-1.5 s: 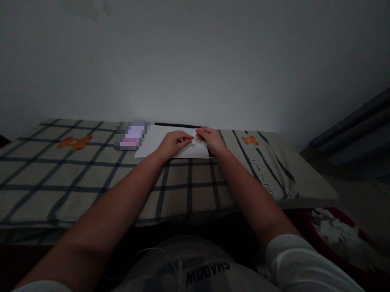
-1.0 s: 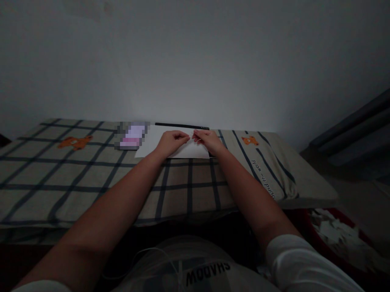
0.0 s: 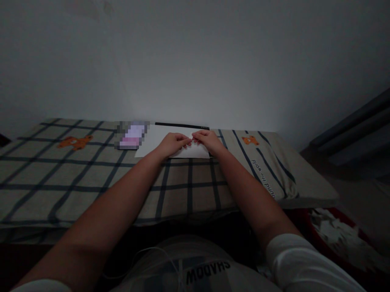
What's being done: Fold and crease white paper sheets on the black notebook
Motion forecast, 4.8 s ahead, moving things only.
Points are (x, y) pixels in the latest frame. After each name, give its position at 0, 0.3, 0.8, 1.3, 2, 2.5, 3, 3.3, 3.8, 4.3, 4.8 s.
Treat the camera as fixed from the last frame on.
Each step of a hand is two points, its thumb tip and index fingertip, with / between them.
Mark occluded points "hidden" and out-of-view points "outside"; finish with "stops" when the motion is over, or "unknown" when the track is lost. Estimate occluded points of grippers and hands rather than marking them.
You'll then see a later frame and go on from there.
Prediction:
tiny folded paper piece: (192, 140) (191, 140) (191, 140) (187, 139) (189, 138) (189, 138) (190, 138) (188, 137) (199, 132) (214, 134) (214, 135)
left hand: (192, 141)/(191, 144) (191, 142)/(191, 145) (190, 140)/(190, 142) (188, 138)/(187, 141) (190, 139)/(188, 139) (189, 136)/(188, 138) (191, 138)/(188, 138) (189, 136)/(187, 138) (192, 144)/(192, 138) (194, 160)/(197, 151) (194, 150)/(195, 151)
right hand: (192, 134)/(192, 138) (192, 135)/(192, 138) (191, 136)/(191, 137) (189, 140)/(188, 139) (191, 137)/(190, 138) (189, 138)/(191, 138) (189, 138)/(190, 137) (189, 138)/(189, 137) (200, 131)/(199, 129) (217, 135)/(215, 134) (217, 131)/(215, 131)

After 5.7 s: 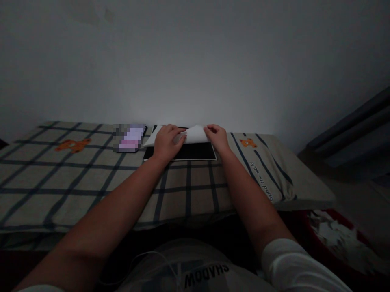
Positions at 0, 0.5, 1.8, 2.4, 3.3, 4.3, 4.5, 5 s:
white paper sheet: (179, 135) (184, 131) (187, 153) (191, 150) stops
left hand: (185, 136)/(186, 130) (180, 131)/(158, 112) (180, 133)/(174, 122) (177, 129)/(178, 130) (176, 133)/(176, 134) stops
right hand: (205, 128)/(204, 128) (204, 125)/(204, 124) (195, 133)/(197, 132) (199, 132)/(199, 132) stops

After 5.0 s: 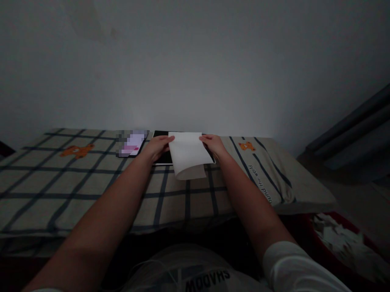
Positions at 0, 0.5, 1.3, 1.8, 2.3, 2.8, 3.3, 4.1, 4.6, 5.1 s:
white paper sheet: (189, 153) (189, 152) (190, 153) (191, 150) (190, 149) (189, 148) (185, 143) (185, 143) (185, 142) (183, 139)

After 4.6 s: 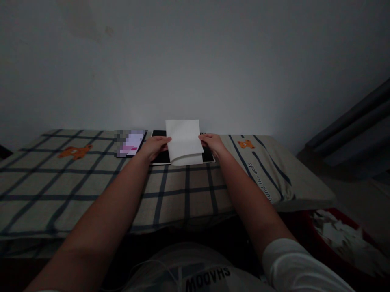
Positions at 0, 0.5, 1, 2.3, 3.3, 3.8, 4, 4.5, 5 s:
white paper sheet: (184, 141) (182, 138) (185, 136) (184, 128) (186, 127) stops

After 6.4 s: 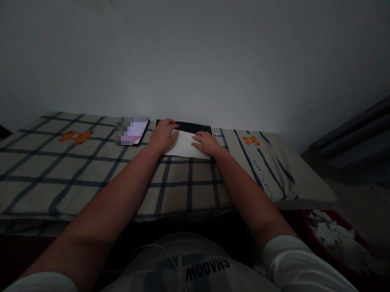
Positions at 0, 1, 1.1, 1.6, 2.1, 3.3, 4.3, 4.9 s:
left hand: (179, 134)/(180, 127) (188, 144)/(189, 136) (189, 144)/(189, 135) (189, 144)/(188, 136) (189, 144)/(187, 136) (190, 144)/(187, 136) (190, 144)/(180, 132) (189, 144)/(184, 133)
right hand: (192, 143)/(192, 138) (191, 144)/(191, 135) (191, 143)/(190, 135) (190, 143)/(189, 135) (190, 144)/(191, 135) (190, 143)/(193, 134) (190, 143)/(201, 134) (190, 144)/(184, 134)

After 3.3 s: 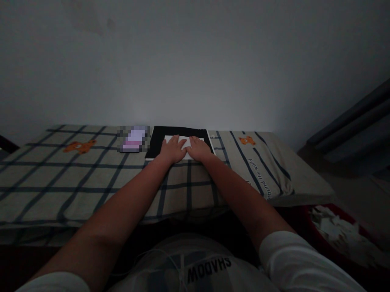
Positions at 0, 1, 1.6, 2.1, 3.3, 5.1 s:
white paper sheet: (185, 148) (185, 147) (185, 148) (185, 147) (185, 148) (184, 139)
left hand: (188, 147)/(185, 140) (188, 148)/(178, 136) (187, 148)/(183, 138) (188, 147)/(184, 137) (188, 145)/(178, 136) (166, 129)/(167, 129)
right hand: (188, 147)/(191, 137) (189, 147)/(198, 137) (188, 147)/(183, 138) (188, 145)/(184, 136) (189, 145)/(198, 137) (189, 141)/(189, 142)

